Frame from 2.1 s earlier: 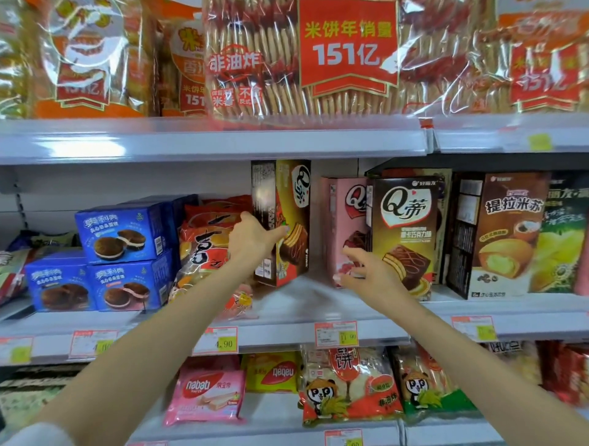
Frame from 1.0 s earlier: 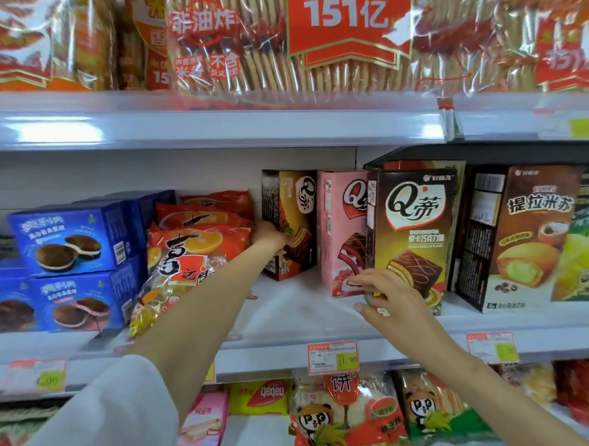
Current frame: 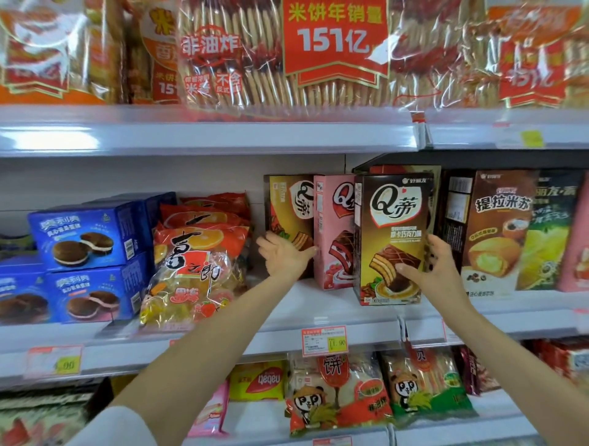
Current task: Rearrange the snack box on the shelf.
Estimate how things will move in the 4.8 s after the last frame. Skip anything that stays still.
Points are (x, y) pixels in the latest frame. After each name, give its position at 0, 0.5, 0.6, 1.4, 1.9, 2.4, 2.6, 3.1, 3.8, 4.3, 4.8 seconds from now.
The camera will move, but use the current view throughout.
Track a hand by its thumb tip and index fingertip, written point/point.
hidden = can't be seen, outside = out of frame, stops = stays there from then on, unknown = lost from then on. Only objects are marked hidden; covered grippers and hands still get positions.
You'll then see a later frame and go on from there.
brown and gold Q cake box: (393, 239) (391, 239) (399, 239) (293, 235) (293, 232) (293, 231) (293, 231) (293, 234) hidden hidden hidden
pink Q cake box: (335, 231) (338, 229) (341, 229) (350, 228) (349, 230) (348, 228) (347, 228) (343, 230) (343, 230) hidden hidden
left hand: (317, 247)/(268, 233) (336, 256)/(317, 243) (336, 256)/(319, 244) (301, 267)/(256, 238) (297, 263)/(265, 251) (297, 262)/(263, 250) (299, 261)/(258, 237) (335, 354)/(343, 329) outside outside outside
right hand: (394, 266)/(420, 235) (397, 262)/(411, 241) (403, 265)/(416, 242) (313, 269)/(325, 247) (339, 282)/(344, 263) (339, 283)/(338, 263) (340, 283)/(339, 263) (363, 331)/(355, 305) outside outside outside

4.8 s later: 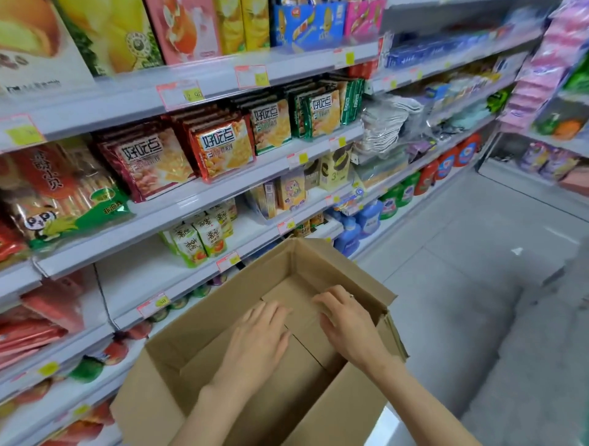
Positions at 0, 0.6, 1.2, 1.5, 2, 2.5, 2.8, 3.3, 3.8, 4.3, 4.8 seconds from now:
purple snack box with two purple ponies: (263, 198) (263, 198) (270, 197) (268, 199) (264, 195) (307, 207) (310, 207) (306, 203) (305, 220) (311, 224) (315, 223)
orange pony snack box: hidden hidden hidden hidden hidden (265, 194) (265, 192) (272, 196) (294, 205) (302, 211) (307, 208)
purple snack box with pink-haired pony: (291, 189) (291, 189) (296, 184) (295, 183) (301, 180) stops
left hand: (291, 333)/(293, 317) (292, 253)/(291, 239) (276, 200)/(258, 202) (271, 203)/(258, 206) (262, 207)/(255, 202) (266, 201)/(249, 199) (267, 199)/(258, 202) (272, 205)/(263, 204) (284, 208)/(287, 212) (253, 184)/(235, 179) (244, 206)/(244, 195)
right hand: (322, 315)/(313, 303) (333, 229)/(324, 224) (287, 197)/(306, 175) (280, 200)/(304, 177) (299, 196)/(301, 177) (310, 205)/(305, 201) (312, 205)/(307, 201) (306, 207)/(306, 195) (311, 226)/(307, 210) (313, 234)/(314, 215) (317, 233)/(318, 214)

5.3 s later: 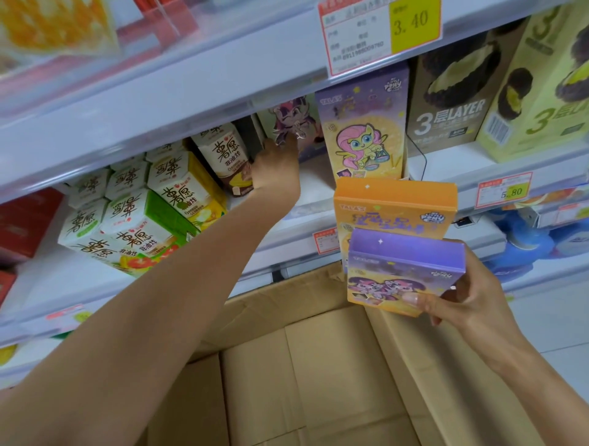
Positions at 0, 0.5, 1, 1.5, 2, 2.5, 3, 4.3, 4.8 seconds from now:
purple snack box with two purple ponies: (401, 273) (393, 273) (383, 261) (346, 242) (341, 239) (347, 255) (343, 251) (348, 226) (267, 191)
orange pony snack box: (394, 211) (388, 210) (377, 191) (296, 189) (226, 182) (262, 168) (301, 150) (287, 138) (287, 138)
pale green pony snack box: (294, 126) (287, 129) (272, 125) (272, 125) (272, 125) (272, 125) hidden hidden hidden
purple snack box with pink-haired pony: (364, 127) (364, 127) (364, 127) (364, 127) (364, 127) (364, 127) (364, 127) (364, 127) (374, 134)
left hand: (274, 156)/(282, 140) (278, 176)/(275, 147) (293, 171)/(292, 163) (279, 217)/(276, 234) (208, 193)/(203, 218) (236, 173)/(234, 197) (293, 154)/(256, 132) (289, 168)/(310, 191) (277, 189)/(262, 204)
right hand: (401, 297)/(422, 252) (396, 297)/(415, 253) (384, 287)/(402, 242) (364, 251)/(370, 238) (342, 239)/(359, 215) (355, 252)/(355, 233) (353, 247)/(354, 229) (367, 234)/(361, 206) (356, 210)/(351, 178)

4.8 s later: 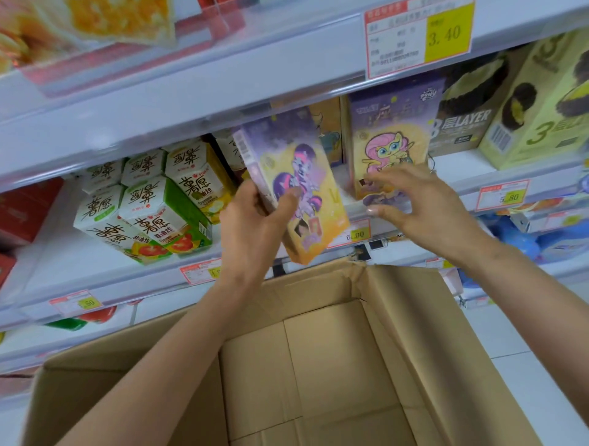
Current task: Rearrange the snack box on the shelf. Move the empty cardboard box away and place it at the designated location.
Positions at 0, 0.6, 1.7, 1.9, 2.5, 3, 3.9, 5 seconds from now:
purple snack box with two purple ponies: (293, 184) (318, 145) (310, 140) (312, 143) (312, 143) hidden hidden hidden
purple snack box with pink-haired pony: (394, 136) (388, 135) (388, 135) (388, 135) (401, 134) (321, 147) (320, 142) (316, 170)
left hand: (299, 183)/(280, 197) (306, 152)/(279, 138) (343, 201)/(327, 163) (345, 201)/(344, 184) (377, 178)/(354, 166) (310, 182)/(286, 178) (346, 200)/(336, 190) outside
right hand: (368, 208)/(364, 177) (379, 221)/(370, 203) (372, 211)/(370, 207) (380, 210)/(378, 199) (389, 202)/(377, 198) (389, 201)/(383, 199) (375, 194)/(366, 171) outside

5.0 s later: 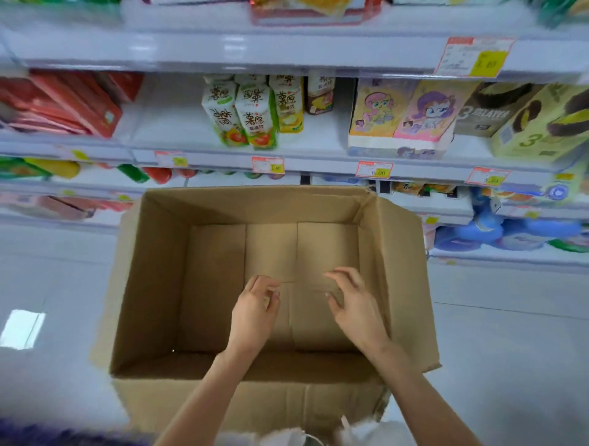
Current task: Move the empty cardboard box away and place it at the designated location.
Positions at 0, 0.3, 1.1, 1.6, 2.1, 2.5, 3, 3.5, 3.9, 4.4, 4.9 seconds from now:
empty open cardboard box: (267, 299) (267, 299) (267, 299) (267, 299) (267, 299) (293, 285) (291, 277) (229, 335) (151, 377) (24, 371) outside
left hand: (273, 291)/(279, 285) (246, 308)/(251, 301) (245, 303)/(248, 293) (288, 358)/(288, 352) (303, 374)/(264, 380) (301, 375)/(259, 379) (300, 380)/(262, 372) outside outside outside outside
right hand: (328, 296)/(323, 275) (305, 318)/(298, 298) (285, 302)/(271, 292) (330, 278)/(313, 277) (320, 217)/(297, 208) (318, 209)/(295, 204) (308, 192)/(286, 195) (237, 228)/(201, 237) (159, 258)/(110, 265) (25, 254)/outside outside

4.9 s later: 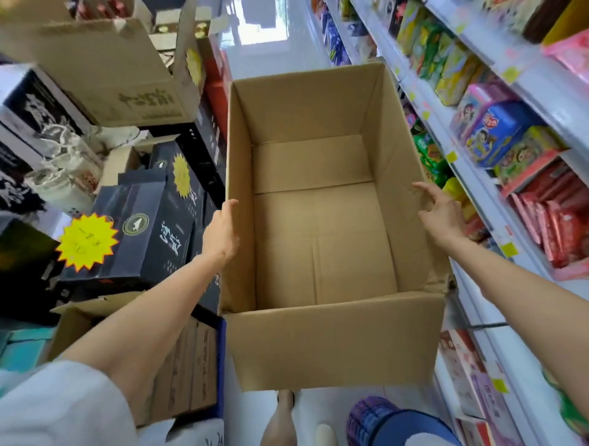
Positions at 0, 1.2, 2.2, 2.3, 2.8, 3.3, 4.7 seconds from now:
empty open cardboard box: (327, 225) (319, 131) (310, 84) (307, 80) (294, 71) (284, 70) (254, 62)
left hand: (227, 233)/(233, 200) (253, 80)/(256, 62) (264, 25)/(262, 12) (262, 22)/(259, 9) (244, 10)/(242, 2) outside outside
right hand: (428, 216)/(414, 186) (381, 63)/(371, 48) (350, 8)/(342, 0) (345, 3)/outside outside (315, 11)/(322, 11) (305, 27)/(305, 34)

